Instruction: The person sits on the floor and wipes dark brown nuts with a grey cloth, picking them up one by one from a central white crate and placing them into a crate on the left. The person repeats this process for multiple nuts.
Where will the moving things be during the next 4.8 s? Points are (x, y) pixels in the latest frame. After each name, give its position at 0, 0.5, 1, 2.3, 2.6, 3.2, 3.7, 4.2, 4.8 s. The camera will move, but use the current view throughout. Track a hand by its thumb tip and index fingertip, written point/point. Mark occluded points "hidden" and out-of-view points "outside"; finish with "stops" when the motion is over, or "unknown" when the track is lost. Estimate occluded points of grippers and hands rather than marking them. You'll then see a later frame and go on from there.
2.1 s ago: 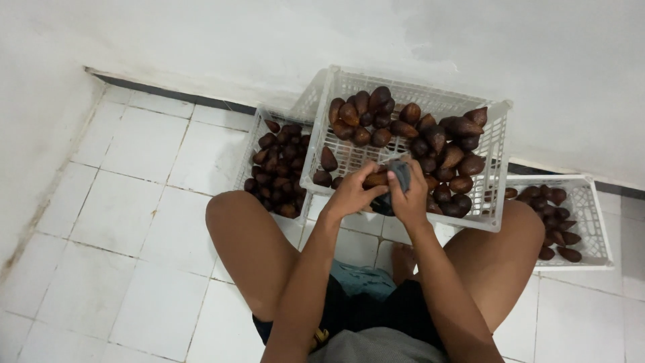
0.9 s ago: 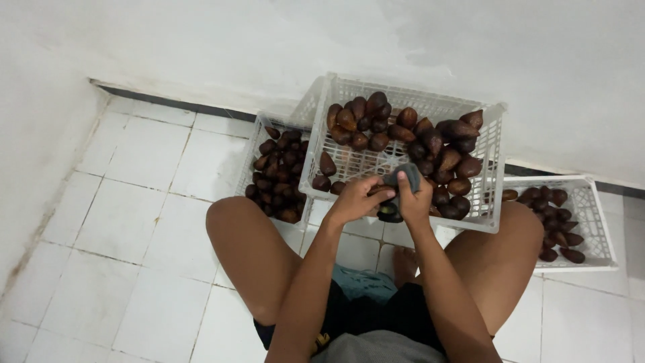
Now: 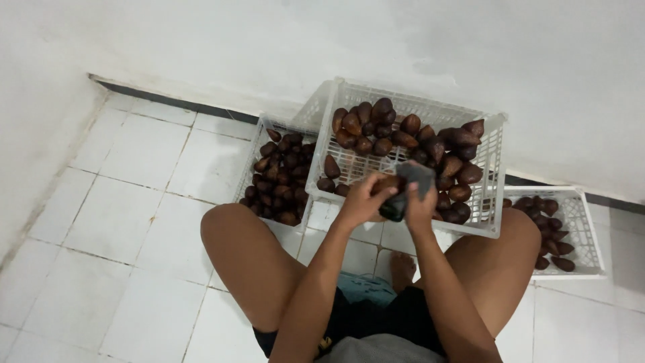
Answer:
grey cloth: (410, 186) (409, 188) (404, 192) (290, 213) (281, 221) (307, 246) (399, 201) (421, 201) (453, 170)
dark brown nut: (390, 185) (387, 188) (377, 182) hidden hidden hidden hidden hidden hidden
left hand: (399, 188)/(391, 179) (392, 198)/(395, 176) (381, 192)/(373, 174) (253, 168)/(241, 155) (250, 166)/(243, 153) (272, 182)/(268, 167) (348, 201)/(348, 182) (426, 206)/(403, 179) (433, 192)/(416, 181)
right hand: (413, 179)/(413, 165) (411, 158)/(407, 174) (384, 185)/(394, 184) (274, 215)/(293, 206) (258, 217)/(276, 211) (307, 241)/(300, 231) (416, 185)/(410, 182) (443, 185)/(426, 191) (453, 177)/(463, 167)

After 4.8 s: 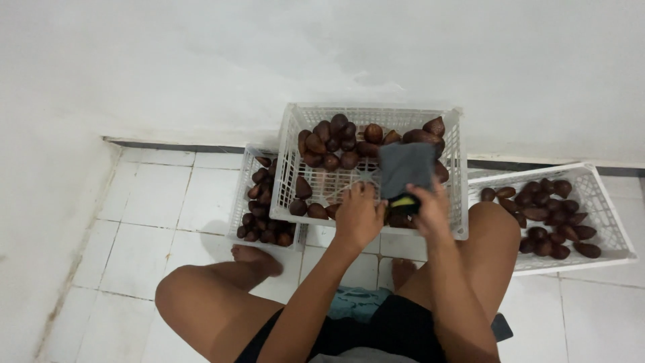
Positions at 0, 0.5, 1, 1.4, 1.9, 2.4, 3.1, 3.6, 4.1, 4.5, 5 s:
grey cloth: (406, 175) (497, 164) (500, 165) (358, 183) (345, 203) (340, 202) (344, 200) (340, 210) (352, 200) (350, 204) (341, 206)
dark brown nut: hidden hidden hidden (345, 201) (331, 218) (330, 215) (336, 214) (334, 225) (336, 209) (342, 218) (326, 214)
left hand: (386, 201)/(371, 191) (432, 189)/(434, 169) (423, 182)/(409, 157) (348, 212)/(342, 195) (344, 222)/(340, 210) (338, 215)/(335, 201) (342, 221)/(336, 205) (344, 226)/(340, 214) (336, 219)/(329, 206) (349, 227)/(344, 213) (336, 216)/(327, 208)
right hand: (406, 182)/(417, 170) (491, 172)/(509, 172) (492, 176)/(509, 172) (357, 197)/(371, 167) (348, 202)/(344, 194) (336, 219)/(337, 193) (348, 204)/(344, 194) (339, 222)/(334, 208) (355, 205)/(349, 201) (353, 205)/(347, 198) (340, 221)/(337, 200)

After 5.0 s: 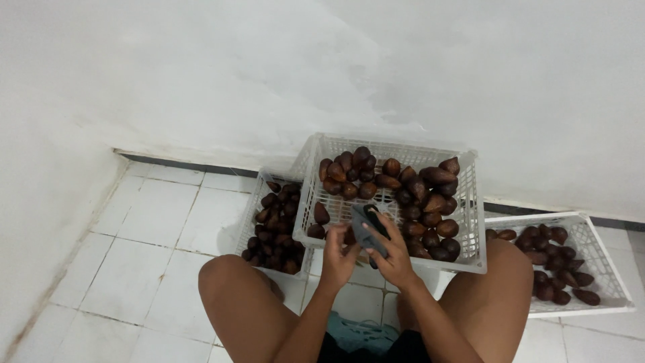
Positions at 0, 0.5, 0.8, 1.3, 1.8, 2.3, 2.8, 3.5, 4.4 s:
dark brown nut: (352, 236) (364, 238) (349, 237) (363, 235) (363, 244) (352, 226) (364, 245) (347, 227) (347, 225)
left hand: (362, 239)/(352, 230) (368, 247)/(356, 233) (359, 239)/(354, 230) (361, 245)/(351, 231) (372, 252)/(362, 238) (351, 236)/(342, 226) (373, 255)/(364, 237) (349, 236)/(338, 227) (347, 234)/(337, 230)
right hand: (367, 244)/(364, 223) (387, 232)/(374, 221) (366, 247)/(362, 226) (386, 228)/(371, 234) (379, 239)/(369, 223) (379, 236)/(371, 224) (381, 240)/(372, 222) (373, 242)/(368, 223) (379, 239)/(372, 224)

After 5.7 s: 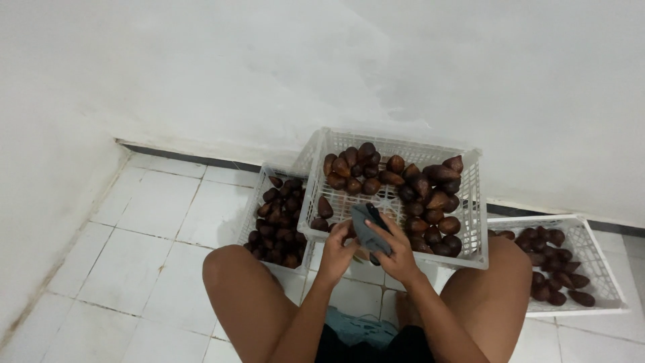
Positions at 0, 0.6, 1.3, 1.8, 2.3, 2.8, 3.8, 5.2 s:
grey cloth: (370, 228) (379, 222) (389, 218) (385, 219) (385, 218) (378, 223) (316, 282) (298, 283)
dark brown nut: (352, 232) (365, 232) (375, 228) (373, 234) (369, 226) (361, 232) (231, 193) hidden
left hand: (362, 235)/(362, 220) (369, 235)/(362, 220) (374, 234)/(371, 218) (379, 244)/(373, 223) (376, 235)/(365, 215) (369, 243)/(360, 222) (239, 193)/(239, 178) (265, 208)/(261, 196)
right hand: (376, 243)/(368, 222) (383, 231)/(378, 213) (387, 220)/(387, 214) (389, 225)/(380, 218) (384, 227)/(382, 217) (367, 238)/(371, 214) (306, 290)/(314, 279) (311, 298)/(294, 279)

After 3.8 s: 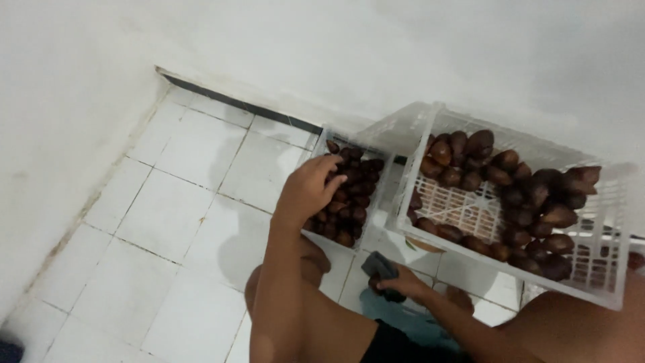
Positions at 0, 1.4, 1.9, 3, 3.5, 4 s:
grey cloth: (382, 274) (373, 278) (554, 232) (546, 232) (558, 225) (541, 184)
dark brown nut: (471, 180) (471, 180) (471, 180) (470, 170) (479, 199) (464, 210)
left hand: (343, 178)/(341, 158) (357, 194)/(347, 177) (414, 204)/(418, 190) (454, 199)/(471, 175) (482, 213)/(473, 187) (467, 221)/(462, 199)
right hand: (375, 283)/(377, 269) (386, 296)/(369, 273) (540, 238)/(555, 233) (541, 255)/(556, 226) (552, 243)/(570, 222) (538, 205)/(553, 175)

